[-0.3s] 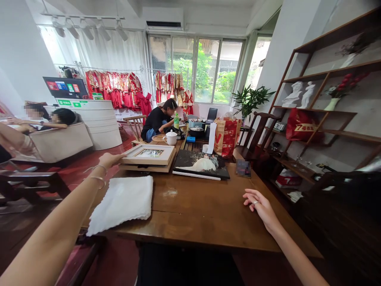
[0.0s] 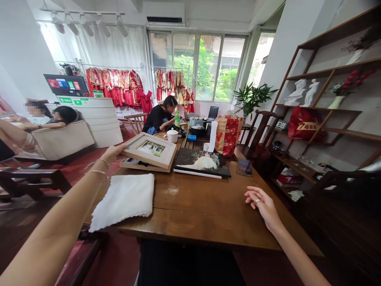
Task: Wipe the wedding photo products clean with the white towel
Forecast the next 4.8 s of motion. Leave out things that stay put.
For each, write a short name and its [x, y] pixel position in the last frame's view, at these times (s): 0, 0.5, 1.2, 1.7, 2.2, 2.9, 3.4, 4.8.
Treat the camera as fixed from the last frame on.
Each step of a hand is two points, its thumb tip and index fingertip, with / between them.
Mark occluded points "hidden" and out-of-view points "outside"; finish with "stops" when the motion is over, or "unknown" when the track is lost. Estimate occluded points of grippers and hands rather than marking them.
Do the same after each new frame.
framed photo of wedding couple on a lawn: [160, 157] [179, 170] [223, 202] [213, 207] [212, 199] stops
white towel: [126, 199] [126, 199] [126, 199] [126, 199] [126, 199] [126, 199] [126, 199] [186, 207]
right hand: [249, 192]/[248, 189] [246, 190]/[245, 186] [260, 206]/[261, 190] [240, 204]/[236, 192] [235, 194]/[231, 190] [232, 196]/[226, 186] [233, 197]/[225, 187] [238, 199]/[228, 189]

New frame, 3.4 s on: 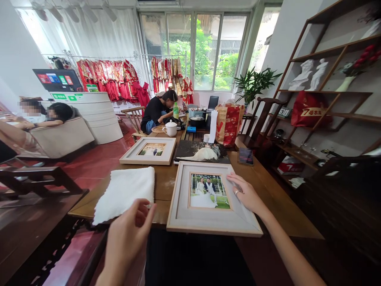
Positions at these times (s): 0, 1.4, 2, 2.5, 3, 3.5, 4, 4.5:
white towel: [127, 191] [185, 199] [185, 172] [193, 211] [194, 178] [199, 202] [206, 181] [215, 199]
left hand: [155, 209]/[150, 207] [175, 231]/[206, 203] [187, 187]/[197, 171] [184, 256]/[214, 212] [196, 200]/[210, 181] [193, 246]/[220, 212] [212, 203]/[224, 184] [217, 228]/[236, 204]
right hand: [233, 189]/[224, 178] [239, 191]/[227, 180] [239, 193]/[226, 181] [240, 189]/[227, 180] [239, 195]/[227, 184] [238, 191]/[226, 181] [237, 194]/[226, 184] [237, 189]/[228, 177]

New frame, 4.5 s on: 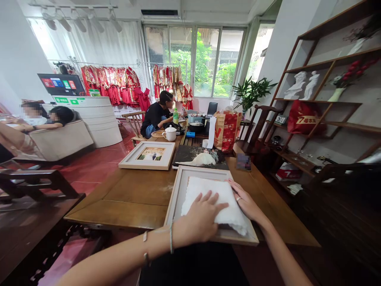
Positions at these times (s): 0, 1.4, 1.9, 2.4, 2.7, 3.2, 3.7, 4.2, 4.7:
white towel: [213, 203] [195, 188] [195, 201] [192, 182] [192, 208] [191, 178] [188, 207] [190, 177] [186, 204]
left hand: [214, 225]/[230, 205] [187, 206]/[205, 190] [183, 224]/[207, 201] [187, 197]/[204, 184] [188, 228]/[205, 206] [191, 193]/[199, 177] [179, 231]/[199, 203] [191, 192]/[197, 176] [180, 228]/[197, 203]
right hand: [232, 193]/[224, 182] [231, 197]/[222, 188] [233, 195]/[224, 186] [232, 197]/[223, 189] [231, 194]/[222, 187] [232, 197]/[223, 189] [231, 194]/[222, 186] [233, 197]/[224, 190] [232, 195]/[222, 186]

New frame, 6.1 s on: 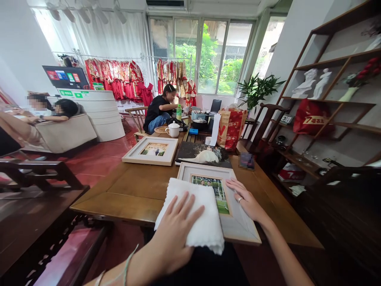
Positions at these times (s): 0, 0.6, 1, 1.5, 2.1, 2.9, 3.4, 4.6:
white towel: [190, 212] [194, 192] [197, 200] [206, 180] [212, 210] [211, 206] [216, 222] [191, 194]
left hand: [187, 244]/[204, 208] [191, 214]/[207, 192] [191, 226]/[212, 196] [204, 198]/[218, 181] [212, 239]/[228, 208] [213, 229]/[229, 210] [222, 254]/[232, 220] [190, 216]/[198, 190]
right hand: [234, 195]/[224, 184] [234, 194]/[223, 184] [235, 193]/[224, 182] [232, 196]/[223, 186] [232, 188]/[223, 179] [230, 190]/[223, 178] [230, 186]/[223, 179] [235, 194]/[224, 184]

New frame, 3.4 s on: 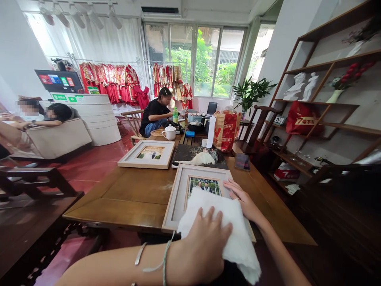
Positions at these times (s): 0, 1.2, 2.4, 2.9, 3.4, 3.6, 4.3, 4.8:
white towel: [218, 226] [194, 201] [189, 196] [190, 188] [194, 216] [193, 192] [199, 220] [198, 185]
left hand: [224, 254]/[231, 224] [194, 221]/[200, 197] [188, 217]/[201, 195] [193, 202]/[201, 186] [190, 245]/[208, 213] [194, 211]/[204, 191] [196, 249]/[213, 216] [203, 198]/[208, 184]
right hand: [229, 192]/[222, 186] [234, 199]/[224, 189] [232, 200]/[222, 191] [232, 200]/[222, 191] [232, 197]/[222, 187] [232, 200]/[223, 191] [230, 198]/[221, 189] [231, 201]/[222, 191]

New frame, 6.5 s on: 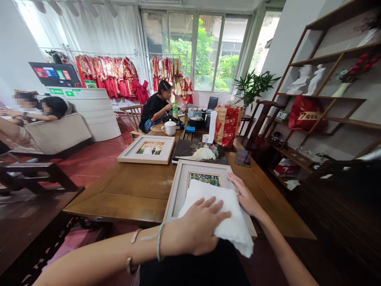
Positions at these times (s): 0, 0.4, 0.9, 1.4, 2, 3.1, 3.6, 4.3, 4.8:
white towel: [214, 211] [209, 181] [211, 182] [225, 222] [209, 174] [210, 189] [202, 190] [193, 205] [192, 173]
left hand: [215, 237]/[233, 214] [212, 192]/[223, 180] [211, 197]/[226, 189] [234, 250]/[241, 225] [210, 187]/[226, 181] [218, 208]/[227, 192] [207, 207]/[217, 191] [199, 227]/[209, 205] [190, 182]/[201, 171]

